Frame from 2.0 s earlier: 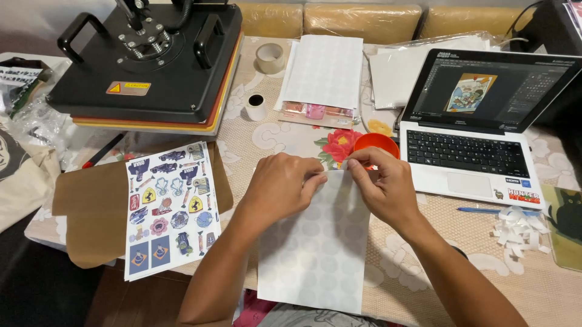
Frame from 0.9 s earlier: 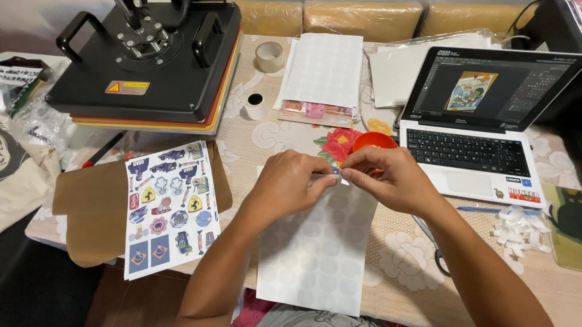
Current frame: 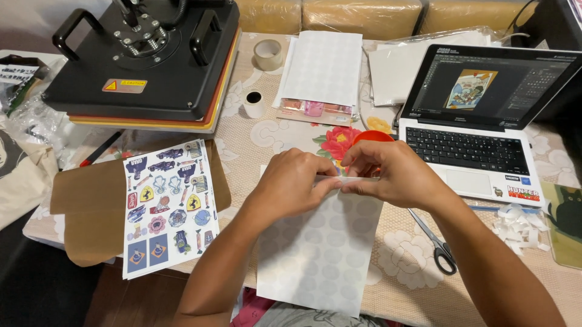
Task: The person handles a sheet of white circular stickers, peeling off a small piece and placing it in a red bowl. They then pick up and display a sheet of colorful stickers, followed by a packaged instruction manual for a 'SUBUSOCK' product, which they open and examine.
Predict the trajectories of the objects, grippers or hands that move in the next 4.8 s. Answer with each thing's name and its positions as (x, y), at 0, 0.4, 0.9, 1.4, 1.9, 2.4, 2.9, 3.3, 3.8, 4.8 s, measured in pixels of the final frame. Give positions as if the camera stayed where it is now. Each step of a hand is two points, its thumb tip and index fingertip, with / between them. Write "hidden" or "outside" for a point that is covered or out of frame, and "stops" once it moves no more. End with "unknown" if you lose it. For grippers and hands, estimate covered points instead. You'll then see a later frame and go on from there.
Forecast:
white sheet of circular stickers: (316, 234) (316, 234) (316, 234) (315, 233) (302, 225) (305, 226) stops
small white tape strip: hidden hidden hidden hidden hidden (372, 147) (351, 160) (355, 180) (360, 189) (351, 204)
left hand: (336, 184)/(336, 182) (332, 184)/(332, 182) (333, 182)/(332, 180) (331, 182)/(330, 180) (304, 166)/(302, 163) (311, 168)/(311, 160) (342, 167)/(341, 157) (354, 184)/(355, 175) (354, 197)/(357, 189) (346, 207)/(346, 207)
right hand: (347, 189)/(345, 168) (348, 180)/(345, 167) (344, 191)/(344, 170) (349, 190)/(348, 165) (385, 157)/(379, 145) (383, 165)/(372, 145) (360, 151)/(366, 132) (359, 191)/(367, 173) (359, 196)/(361, 189) (356, 213)/(356, 206)

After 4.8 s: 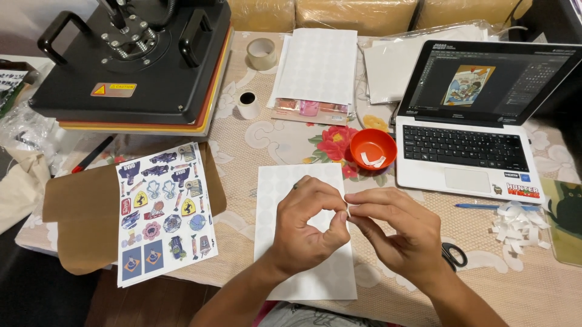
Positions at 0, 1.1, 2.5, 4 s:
small white tape strip: (347, 209) (402, 258) (380, 226) hidden
left hand: (342, 212)/(343, 212) (354, 212)/(359, 200) (285, 201)/(269, 169) (283, 178)/(281, 169)
right hand: (353, 217)/(352, 210) (415, 252)/(398, 224) (383, 219)/(360, 221) (302, 158)/(298, 152)

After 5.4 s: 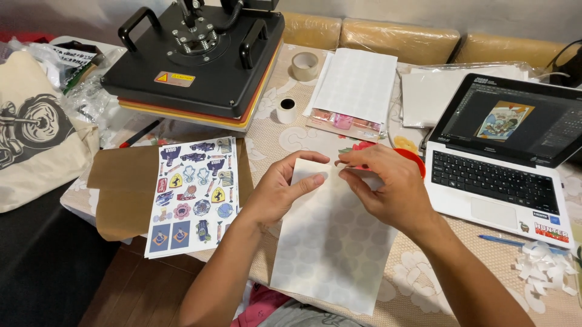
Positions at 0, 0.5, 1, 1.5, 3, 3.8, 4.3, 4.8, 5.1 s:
white sheet of circular stickers: (338, 232) (341, 230) (339, 231) (336, 228) (331, 147) (352, 151) (358, 149) (379, 139) (384, 143)
left hand: (322, 177)/(324, 158) (318, 174)/(321, 156) (316, 173)/(317, 154) (315, 171)/(313, 158) (280, 120)/(282, 117) (307, 172)/(301, 156) (295, 157)/(270, 176) (310, 173)/(301, 179) (315, 179)/(308, 186)
right hand: (346, 173)/(339, 160) (344, 176)/(331, 167) (336, 199)/(323, 183) (379, 191)/(418, 163) (376, 231)/(380, 203) (413, 203)/(416, 197) (434, 200)/(438, 194) (467, 191)/(477, 186) (474, 194)/(486, 189)

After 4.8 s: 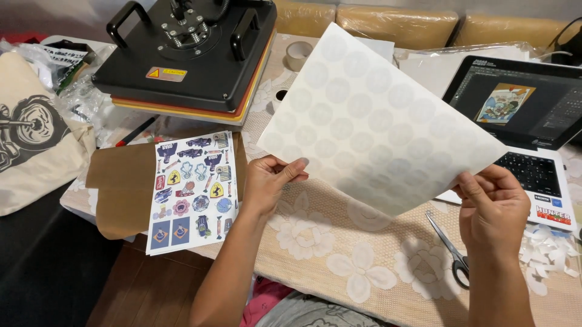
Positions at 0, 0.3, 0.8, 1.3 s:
white sheet of circular stickers: (375, 125) (379, 129) (392, 151) (384, 205)
left hand: (305, 162)/(297, 170) (311, 169)/(304, 176) (301, 180)/(295, 175) (291, 203)/(297, 189)
right hand: (464, 175)/(475, 169) (472, 178)/(484, 172) (492, 174)/(507, 165) (475, 166)/(481, 149)

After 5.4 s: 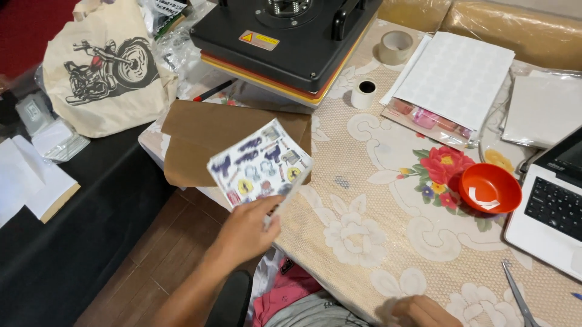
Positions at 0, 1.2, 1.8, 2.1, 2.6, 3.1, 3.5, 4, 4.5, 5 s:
stack of colorful sticker sheets: (260, 171) (326, 232) (333, 239) (343, 238) (393, 189) (425, 216) (424, 203) (420, 198) (416, 193) (411, 191)
left hand: (274, 219)/(284, 197) (301, 207)/(284, 197) (310, 209)/(285, 206) (326, 208)/(326, 199) (336, 191)/(333, 182) (358, 215)/(364, 193) (352, 200)/(355, 199) (343, 197)/(344, 207) (340, 190)/(339, 205) (340, 189)/(338, 203)
right hand: (395, 314)/(384, 310) (364, 286)/(369, 256) outside/(347, 301) (360, 306)/(365, 273) (435, 258)/(459, 226) (446, 245)/(490, 242) (442, 245)/(514, 230) (428, 247)/(518, 226) (426, 239)/(518, 218) (424, 234)/(522, 213)

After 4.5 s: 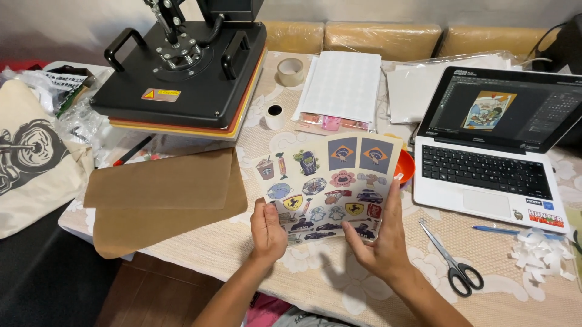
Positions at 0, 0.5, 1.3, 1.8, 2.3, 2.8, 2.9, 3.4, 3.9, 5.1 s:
stack of colorful sticker sheets: (327, 189) (323, 189) (325, 191) (328, 197) (328, 202) (333, 194) (333, 194) (335, 196) (334, 203) (351, 207)
left hand: (270, 207)/(274, 221) (270, 206)/(273, 219) (265, 206)/(270, 219) (263, 190)/(284, 196) (263, 177)/(285, 178) (270, 175)/(294, 170) (273, 185)/(289, 173) (281, 188)/(292, 173) (295, 195)/(303, 180) (317, 198)/(321, 183)
right hand: (345, 225)/(394, 184) (340, 221)/(390, 179) (343, 220)/(394, 178) (356, 221)/(394, 172) (361, 219)/(389, 170) (363, 213)/(381, 178) (365, 211)/(381, 178) (370, 208)/(383, 175) (369, 212)/(367, 188) (379, 209)/(352, 195)

